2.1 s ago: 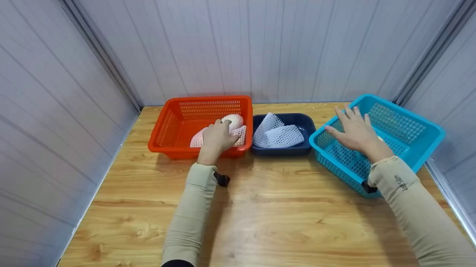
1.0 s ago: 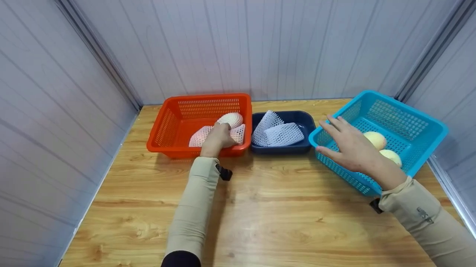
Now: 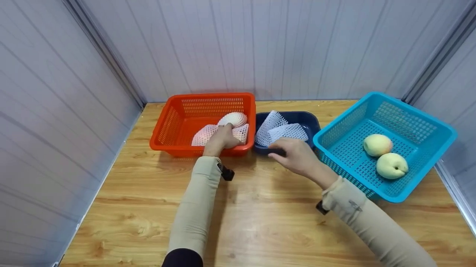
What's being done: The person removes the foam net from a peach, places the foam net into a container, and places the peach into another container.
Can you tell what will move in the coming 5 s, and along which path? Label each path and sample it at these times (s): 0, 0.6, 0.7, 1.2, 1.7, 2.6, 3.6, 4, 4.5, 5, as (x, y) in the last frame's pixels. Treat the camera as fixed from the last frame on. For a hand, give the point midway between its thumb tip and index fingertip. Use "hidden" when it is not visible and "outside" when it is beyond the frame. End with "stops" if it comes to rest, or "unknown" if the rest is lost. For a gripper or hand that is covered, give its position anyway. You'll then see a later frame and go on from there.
pink-red peach: (237, 134) (237, 134) (237, 134) (235, 132) (233, 129) (242, 131) (266, 150) (275, 159) (277, 166) (277, 168)
white foam net: (240, 133) (240, 133) (241, 133) (239, 131) (236, 128) (245, 129) (272, 148) (280, 156) (282, 164) (282, 166)
left hand: (237, 134) (237, 134) (238, 134) (237, 132) (233, 128) (243, 130) (267, 149) (274, 158) (277, 164) (278, 167)
right hand: (266, 151) (247, 146) (247, 146) (246, 146) (247, 146) (251, 147) (301, 170) (308, 174) (309, 178) (310, 181)

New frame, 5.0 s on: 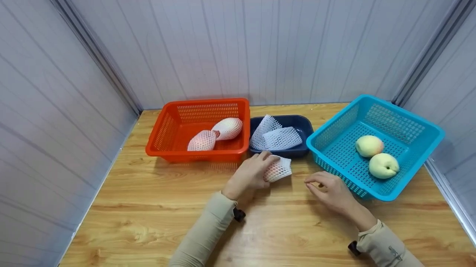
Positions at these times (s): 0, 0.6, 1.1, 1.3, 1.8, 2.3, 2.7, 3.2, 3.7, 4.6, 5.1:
pink-red peach: (272, 171) (273, 172) (273, 168) (274, 168) (269, 170) (262, 169) (263, 169) (263, 169) (263, 169) (265, 169) (267, 172)
left hand: (273, 170) (276, 168) (273, 166) (275, 167) (269, 168) (256, 168) (247, 172) (246, 172) (256, 167) (263, 169) (266, 170)
right hand: (304, 183) (301, 185) (301, 186) (301, 187) (301, 188) (302, 190) (300, 187) (292, 183) (286, 179) (288, 180) (295, 175)

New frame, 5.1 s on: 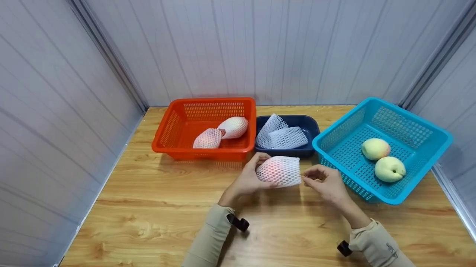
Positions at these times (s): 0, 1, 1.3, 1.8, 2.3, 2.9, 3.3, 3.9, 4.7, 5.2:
pink-red peach: (272, 171) (276, 176) (277, 177) (283, 181) (286, 179) (286, 184) (290, 184) (298, 187) (331, 168) (355, 150)
white foam net: (279, 171) (282, 176) (283, 178) (289, 181) (293, 179) (291, 184) (289, 184) (280, 180) (281, 183) (281, 184)
left hand: (271, 170) (275, 173) (276, 175) (283, 179) (274, 165) (277, 172) (272, 170) (265, 165) (266, 167) (268, 169)
right hand: (301, 175) (293, 179) (288, 178) (287, 182) (292, 180) (288, 186) (291, 185) (296, 185) (326, 167) (349, 150)

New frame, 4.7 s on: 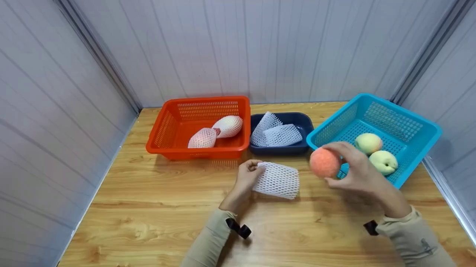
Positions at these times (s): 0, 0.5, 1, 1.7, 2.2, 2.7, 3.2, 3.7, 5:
pink-red peach: (325, 163) (348, 145) (343, 141) (332, 145) (327, 146) stops
right hand: (320, 163) (343, 145) (338, 142) (327, 145) (323, 146) (324, 146) (325, 145) (326, 140) (331, 152)

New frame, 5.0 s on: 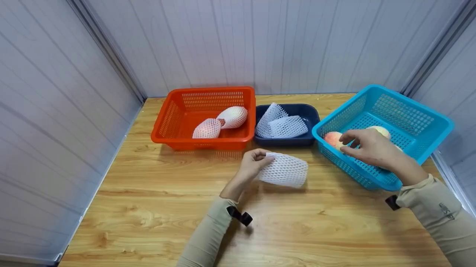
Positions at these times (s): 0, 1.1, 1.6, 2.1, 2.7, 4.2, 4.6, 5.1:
white foam net: (283, 169) (284, 112) (284, 110) (284, 116) (281, 122) stops
left hand: (271, 156) (274, 120) (279, 118) (277, 123) (285, 135) (278, 153) (268, 161) (250, 148)
right hand: (337, 145) (331, 152) (331, 153) (331, 154) stops

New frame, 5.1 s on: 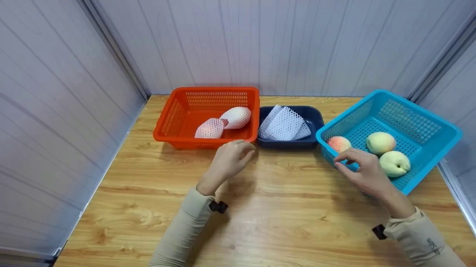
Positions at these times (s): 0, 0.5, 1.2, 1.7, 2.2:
left hand: (253, 150) (231, 132) (226, 124) (228, 113) (231, 105)
right hand: (332, 162) (295, 170) (246, 143) stops

